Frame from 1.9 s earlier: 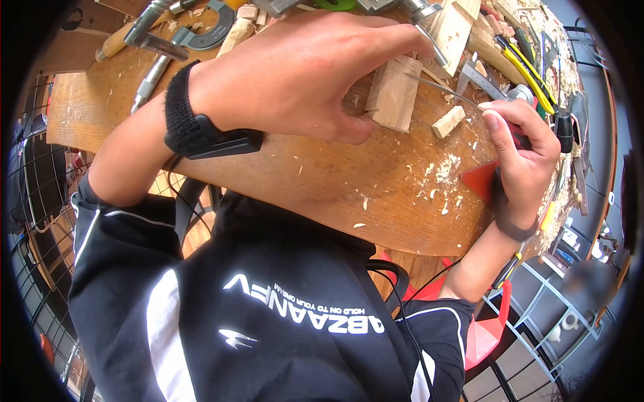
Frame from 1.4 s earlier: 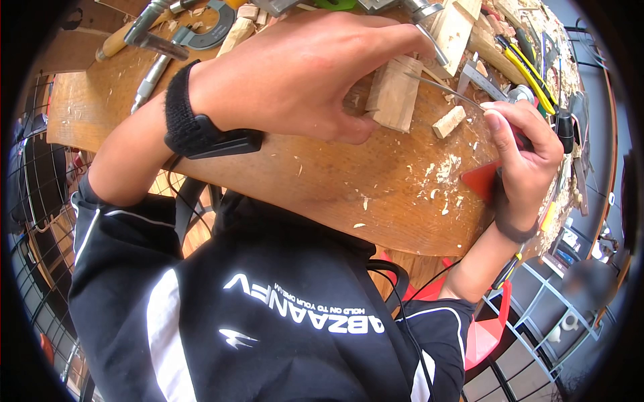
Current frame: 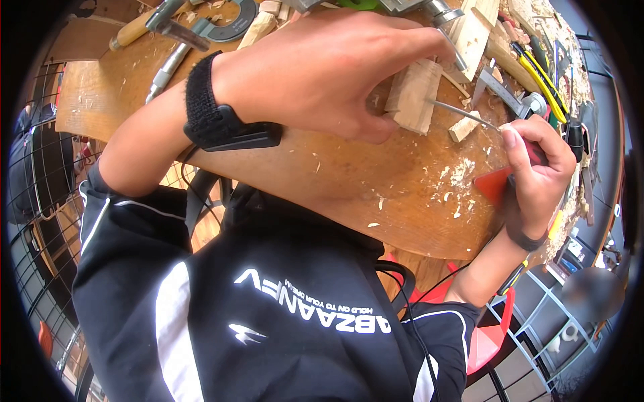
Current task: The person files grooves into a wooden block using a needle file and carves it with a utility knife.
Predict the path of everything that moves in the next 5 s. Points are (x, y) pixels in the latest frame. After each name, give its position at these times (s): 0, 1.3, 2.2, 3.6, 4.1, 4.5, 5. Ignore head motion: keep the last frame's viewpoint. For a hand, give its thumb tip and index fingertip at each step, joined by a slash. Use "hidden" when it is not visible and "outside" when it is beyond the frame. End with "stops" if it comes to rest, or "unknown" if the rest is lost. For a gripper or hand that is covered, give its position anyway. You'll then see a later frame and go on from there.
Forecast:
needle file with red and black handle: (487, 124) (491, 120) (487, 117) (494, 110) (502, 108) (504, 106) (488, 106)
left hand: (395, 131)/(470, 59) (393, 132)/(457, 57) (380, 130)/(446, 61) (384, 134)/(450, 62) (369, 205)/(426, 50) (192, 310)/(157, 193) (173, 210)/(167, 227)
right hand: (505, 130)/(509, 132) (508, 127)/(512, 128) (506, 128)/(509, 127) (511, 120)/(513, 117) (518, 117)/(516, 113) (519, 115)/(516, 110) (508, 115)/(506, 114)

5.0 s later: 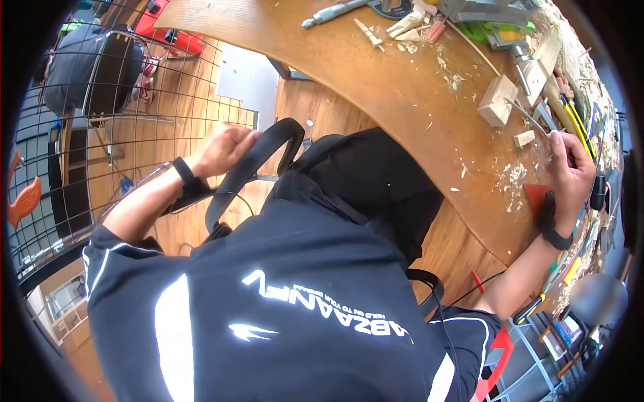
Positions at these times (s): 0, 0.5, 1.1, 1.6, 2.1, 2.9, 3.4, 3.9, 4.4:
left hand: (257, 132)/(238, 148) (236, 108)/(217, 127) (217, 99)/(206, 111) (198, 75)/(220, 89) (213, 70)/(206, 77) (394, 76)/(412, 35) (484, 118)/(514, 67) (487, 109)/(517, 81) (495, 115)/(514, 78)

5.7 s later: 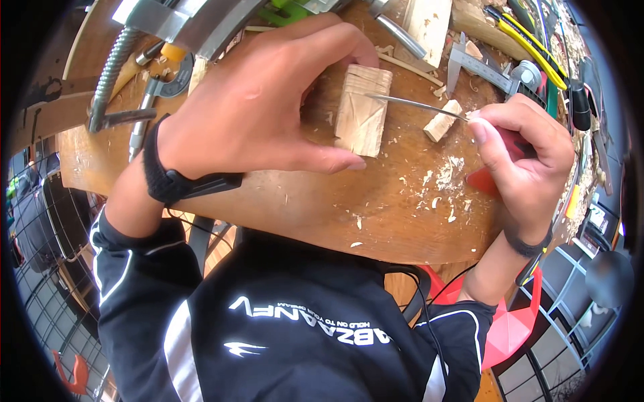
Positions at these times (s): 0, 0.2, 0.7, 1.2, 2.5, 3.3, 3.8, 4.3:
needle file with red and black handle: (450, 115) (446, 113) (449, 110) (480, 109) (471, 107) stops
left hand: (338, 148)/(370, 61) (338, 149)/(370, 62) (344, 154)/(369, 64) (353, 156)/(374, 63) (354, 154)/(373, 59) (346, 145)/(360, 56) (350, 151)/(362, 56) (349, 152)/(366, 55)
right hand: (475, 124)/(477, 120) (475, 126)/(477, 122) (480, 133)/(480, 102) (519, 126)/(512, 104) (496, 114)/(501, 106) (504, 113)/(508, 103) stops

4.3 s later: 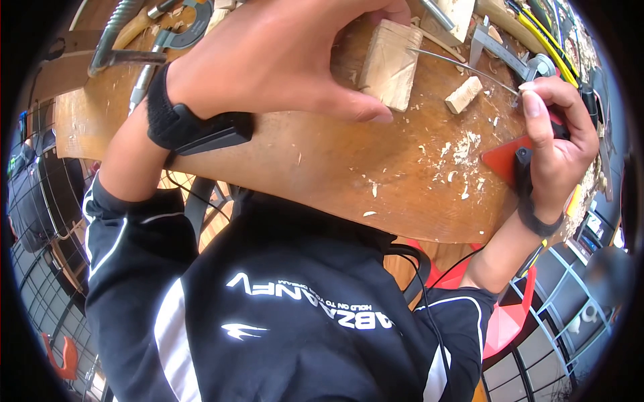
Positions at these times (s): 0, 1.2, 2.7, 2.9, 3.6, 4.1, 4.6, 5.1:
needle file with red and black handle: (497, 82) (494, 89) (503, 99) (499, 98) (506, 99) (504, 93) (491, 99) (493, 100)
left hand: (377, 107)/(402, 15) (380, 121)/(402, 16) (370, 107)/(396, 15) (372, 108)/(396, 14) stops
right hand: (524, 92)/(529, 86) (525, 96)/(530, 92) (523, 108)/(529, 107) (523, 108)/(530, 109) (528, 105)/(534, 105) (524, 101)/(530, 102) stops

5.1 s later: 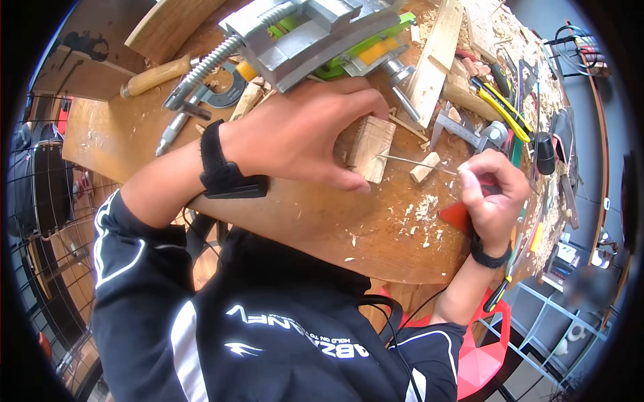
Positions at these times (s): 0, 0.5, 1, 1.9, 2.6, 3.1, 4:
needle file with red and black handle: (444, 170) (452, 166) (449, 161) (445, 160) (442, 159) (452, 164) (455, 163)
right hand: (464, 169)/(470, 170) (464, 169)/(469, 168) (464, 168)/(469, 165) (457, 168)/(463, 160) (462, 173)/(464, 157) (470, 173)/(469, 161) (474, 171)/(471, 162)

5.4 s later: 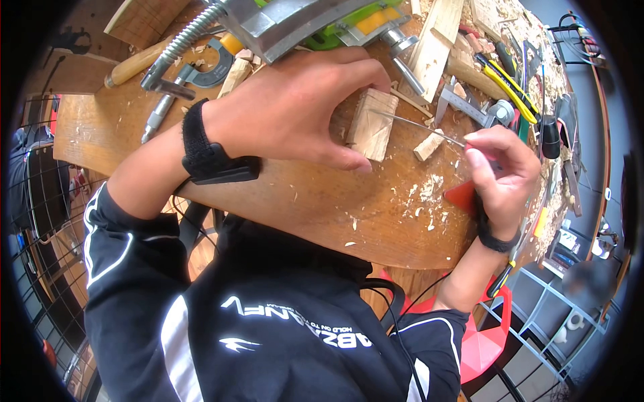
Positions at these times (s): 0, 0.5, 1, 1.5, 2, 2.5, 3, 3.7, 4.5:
needle file with red and black handle: (447, 138) (448, 138) (464, 142) (468, 141) (453, 136) (444, 133) (461, 137) (470, 139) (464, 132)
right hand: (472, 151)/(475, 139) (476, 152)/(478, 141) (483, 153)/(485, 142) (488, 156)/(489, 144) (477, 150)/(479, 139) (472, 145)/(473, 134) (479, 145)/(481, 135) (496, 145)/(492, 136) (486, 141)/(484, 129)

